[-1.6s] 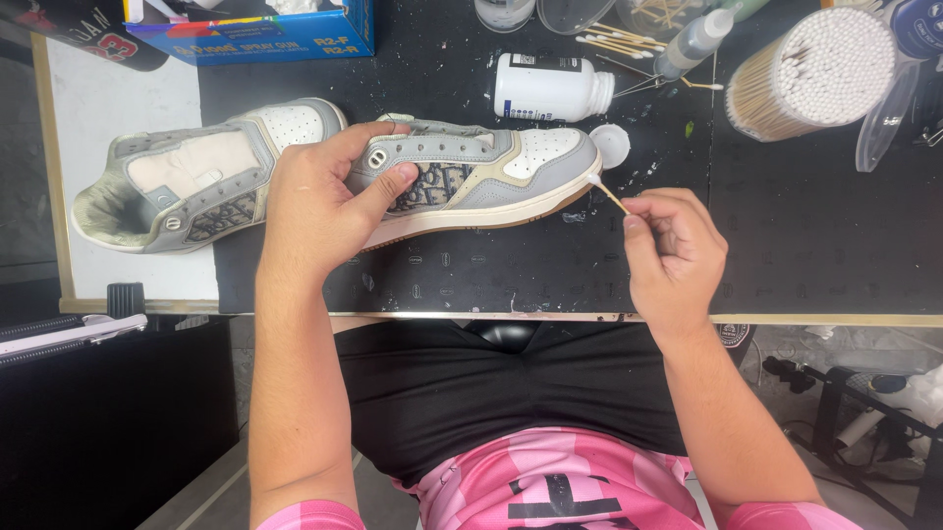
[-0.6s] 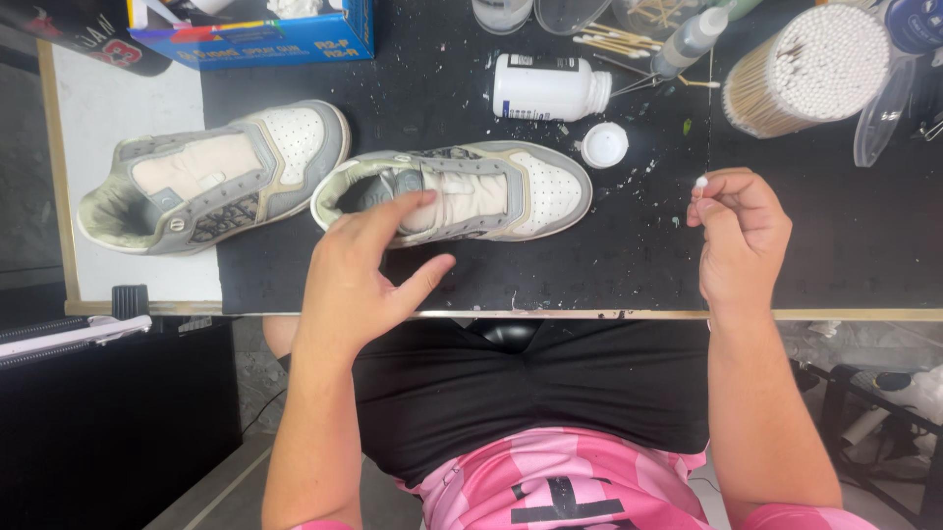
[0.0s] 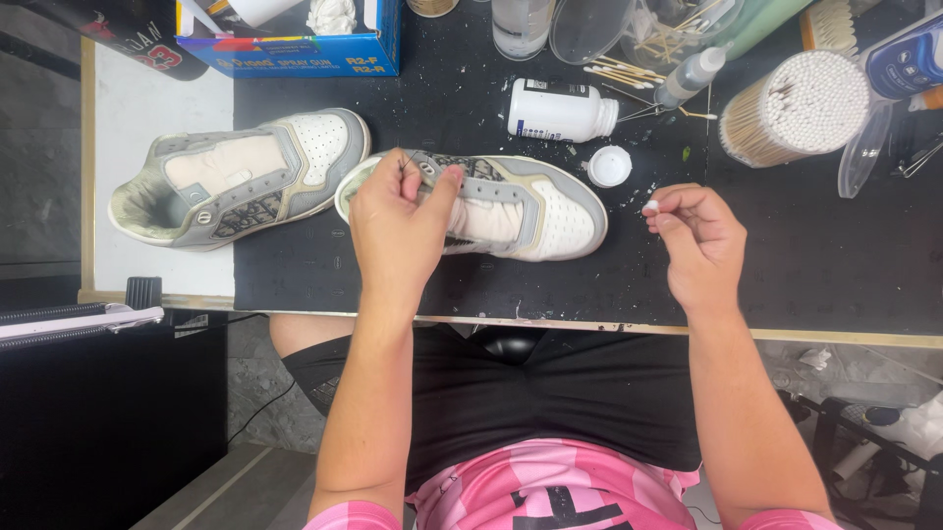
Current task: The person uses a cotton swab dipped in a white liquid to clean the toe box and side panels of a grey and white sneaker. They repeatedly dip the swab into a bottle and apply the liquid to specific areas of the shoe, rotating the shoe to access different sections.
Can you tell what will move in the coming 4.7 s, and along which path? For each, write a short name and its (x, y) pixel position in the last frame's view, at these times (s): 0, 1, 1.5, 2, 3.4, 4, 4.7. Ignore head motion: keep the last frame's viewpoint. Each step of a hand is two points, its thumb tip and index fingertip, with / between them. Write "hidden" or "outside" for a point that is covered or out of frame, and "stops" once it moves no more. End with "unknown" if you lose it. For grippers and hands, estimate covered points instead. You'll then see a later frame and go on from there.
grey and white sneaker: (471, 206) (493, 178) (493, 180) (495, 177) (464, 198) stops
wooden cotton swab: (654, 209) (615, 218) (629, 231) (631, 250) (662, 173) (662, 137) (629, 113)
left hand: (452, 170)/(404, 207) (456, 173)/(407, 201) (458, 174)/(407, 202) (457, 172)/(408, 201) (474, 151)/(451, 106) (525, 114)/(554, 76) (514, 104)/(573, 45)
right hand: (661, 211)/(663, 205) (640, 206)/(645, 203) (656, 217)/(662, 215) (650, 232)/(657, 230) (692, 180)/(696, 177) (704, 147)/(700, 147) (653, 128)/(656, 131)

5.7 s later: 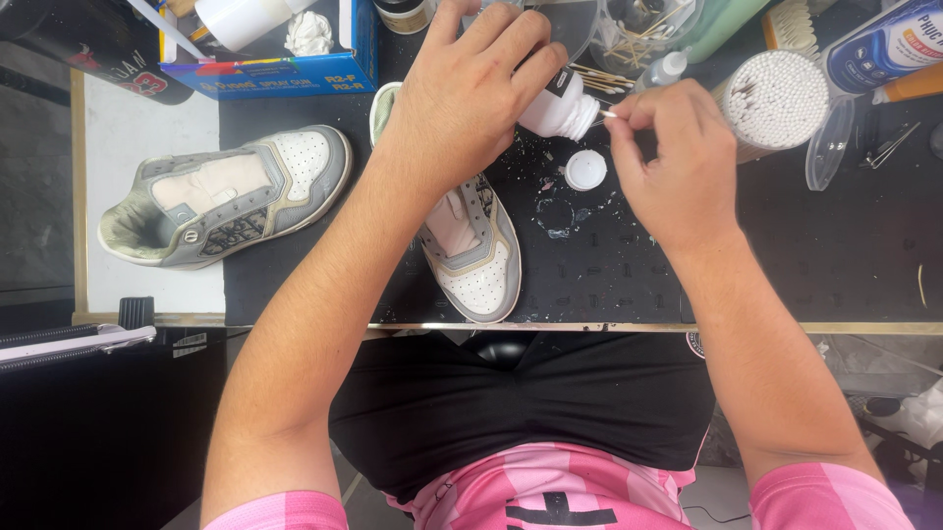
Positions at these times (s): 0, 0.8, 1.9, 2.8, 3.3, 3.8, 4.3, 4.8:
grey and white sneaker: (224, 197) (224, 197) (224, 197) (206, 226) (201, 294) (195, 302) (197, 301) (208, 303)
wooden cotton swab: (609, 113) (610, 130) (620, 144) (433, 213) (322, 262) (290, 261) (286, 283) (273, 272)
white plastic bottle: (553, 106) (558, 105) (537, 101) (517, 97) stops
left hand: (503, 85)/(547, 55) (501, 96)/(550, 55) (517, 151)/(540, 64) (233, 252)/(206, 239) (213, 321)/(187, 328) (205, 332)/(180, 339) (205, 333)/(179, 342) (212, 340)/(187, 347)
right hand: (617, 119)/(643, 130) (622, 134)/(665, 127) (643, 164)/(666, 140) (466, 213)/(461, 195) (363, 253)/(358, 242) (326, 249)/(328, 238) (320, 263)/(315, 256) (306, 251)/(297, 249)

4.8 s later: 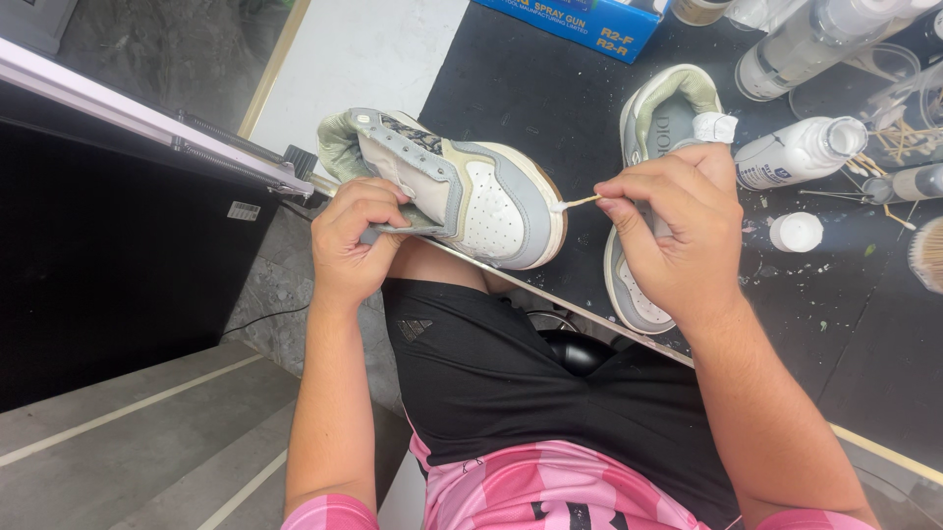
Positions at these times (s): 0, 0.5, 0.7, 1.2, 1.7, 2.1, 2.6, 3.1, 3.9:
grey and white sneaker: (445, 190) (445, 195) (446, 195) (456, 166) (483, 154) (489, 149) (488, 150) (482, 140) (563, 137)
wooden cotton swab: (579, 202) (567, 183) (584, 190) (611, 199) (630, 172) (615, 186) (619, 180) (656, 185) (849, 256)
left hand: (414, 224)/(399, 220) (413, 229)/(398, 226) (416, 227)/(398, 223) (423, 200)/(408, 191) (449, 189)/(437, 175) (456, 187)/(437, 169) (457, 189)/(438, 167) (454, 177)/(436, 160) (521, 163)/(543, 133)
right hand: (603, 197)/(605, 192) (600, 187)/(603, 189) (609, 188)/(617, 190) (628, 202)/(644, 208) (645, 194)/(662, 203) (637, 201)/(653, 210) (637, 195)/(651, 201) (677, 203)/(692, 214) (907, 322)/outside

